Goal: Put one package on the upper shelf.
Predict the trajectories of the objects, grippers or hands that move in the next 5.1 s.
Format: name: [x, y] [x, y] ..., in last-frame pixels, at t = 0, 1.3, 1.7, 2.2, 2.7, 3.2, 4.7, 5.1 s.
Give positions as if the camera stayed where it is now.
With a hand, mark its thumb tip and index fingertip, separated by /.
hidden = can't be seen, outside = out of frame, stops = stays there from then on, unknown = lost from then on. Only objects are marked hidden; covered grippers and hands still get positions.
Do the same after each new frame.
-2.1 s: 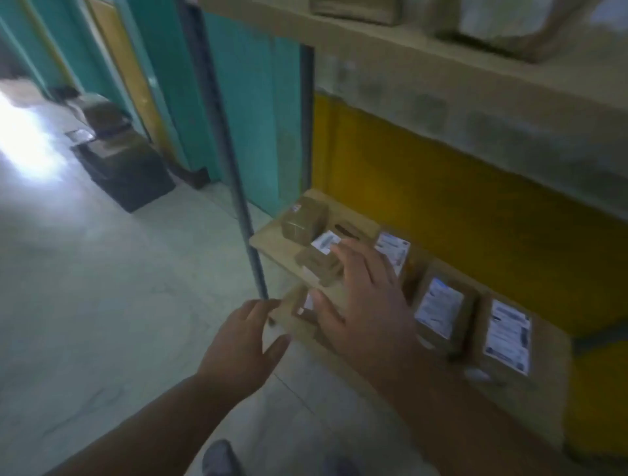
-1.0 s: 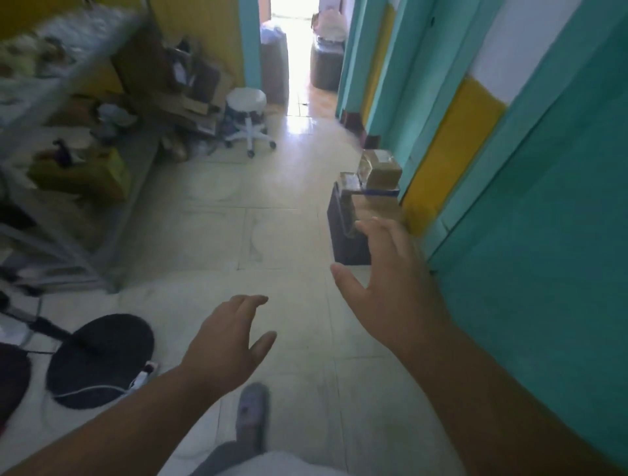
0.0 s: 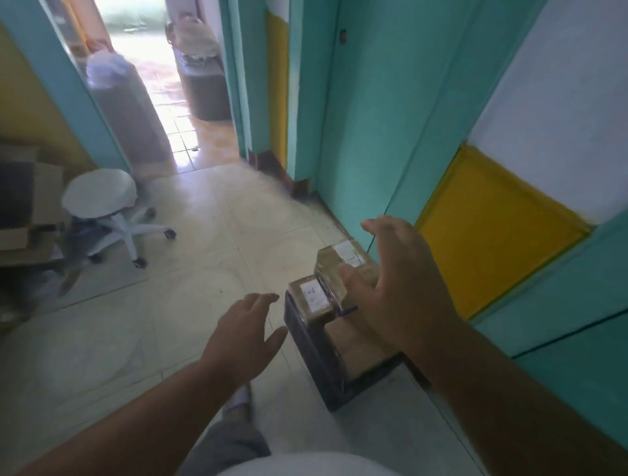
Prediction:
small brown package marked 1-6: [311, 299] [305, 292] [292, 280] [379, 348] hidden hidden hidden hidden
left hand: [286, 325]/[276, 292] [289, 288]/[289, 281] [274, 271]/[276, 266] [360, 298]/[380, 276] unknown
right hand: [341, 266]/[363, 229] [310, 298]/[322, 291] [294, 281]/[314, 272] [354, 355]/[381, 362] unknown

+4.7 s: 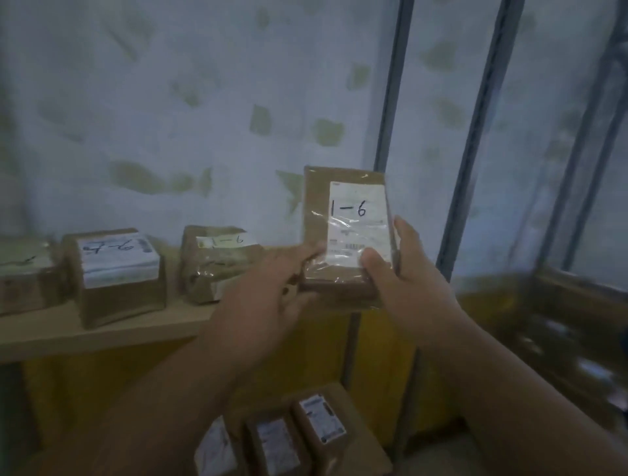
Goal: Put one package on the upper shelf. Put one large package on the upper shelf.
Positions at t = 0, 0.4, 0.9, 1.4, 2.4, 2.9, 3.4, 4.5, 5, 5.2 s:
small brown package marked 1-6: [345, 234] [318, 245] [295, 256] [305, 255] stops
left hand: [319, 296]/[329, 236] [315, 247]/[313, 215] [307, 254]/[295, 224] [22, 462]/outside unknown
right hand: [364, 246]/[384, 212] [343, 255]/[343, 226] [327, 256]/[327, 223] [101, 303]/[95, 227] unknown

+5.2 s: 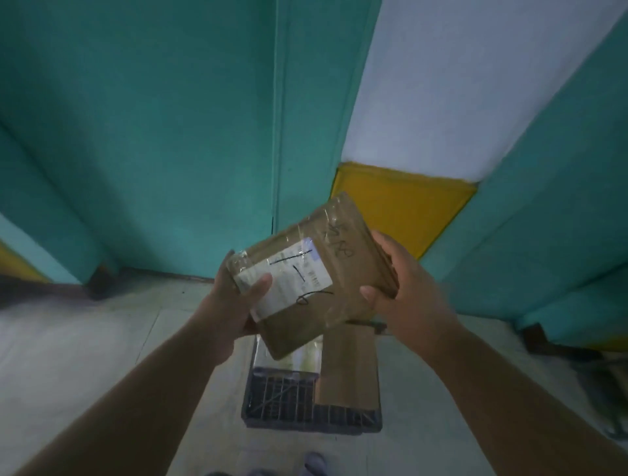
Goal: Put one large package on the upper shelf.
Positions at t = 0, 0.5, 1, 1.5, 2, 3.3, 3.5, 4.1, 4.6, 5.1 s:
medium brown box marked 1-6: [312, 276] [444, 217] outside outside hidden hidden hidden outside outside outside
left hand: [271, 272]/[259, 255] [356, 226]/[334, 179] outside outside outside unknown
right hand: [361, 287]/[375, 229] [564, 255]/outside unknown

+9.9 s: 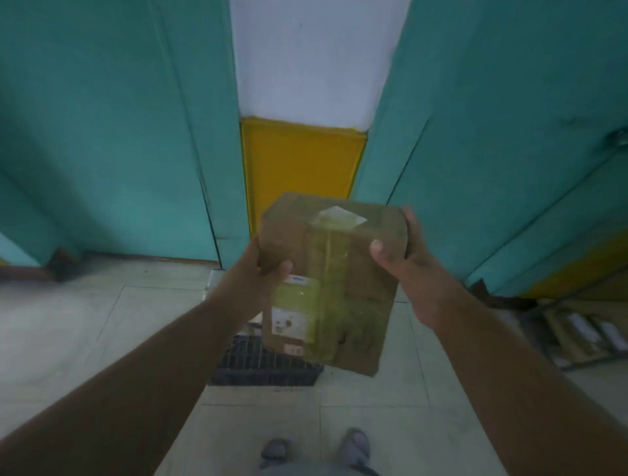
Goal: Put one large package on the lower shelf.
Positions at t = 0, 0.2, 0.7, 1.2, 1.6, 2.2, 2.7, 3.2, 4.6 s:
large cardboard box with yellow tape: [332, 283] [370, 292] [494, 283] [551, 289] outside outside outside outside outside
left hand: [290, 263]/[281, 229] [325, 261]/[316, 238] [468, 320]/[437, 293] [495, 285]/[465, 254] outside outside outside outside outside
right hand: [366, 244]/[398, 209] [417, 259]/[454, 203] [608, 309]/outside outside outside outside outside outside outside

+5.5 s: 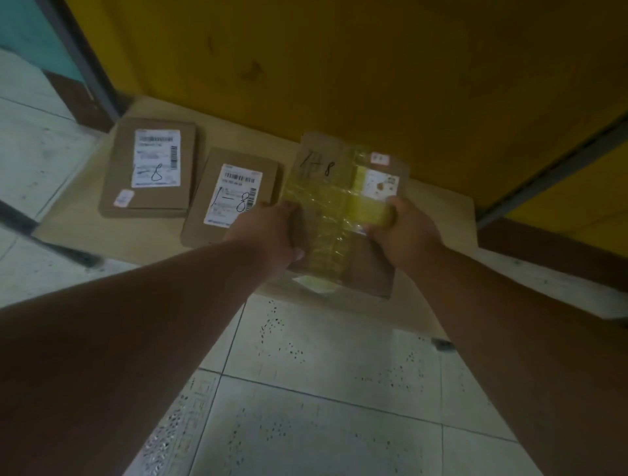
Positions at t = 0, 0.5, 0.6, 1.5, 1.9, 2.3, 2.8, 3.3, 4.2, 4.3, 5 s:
large cardboard box with yellow tape: [341, 216] [319, 203] [319, 203] hidden hidden hidden hidden hidden hidden hidden hidden
left hand: [301, 253]/[297, 204] [201, 395]/[182, 335] outside unknown
right hand: [362, 226]/[384, 201] [252, 339]/[279, 272] [73, 430]/[151, 302] unknown

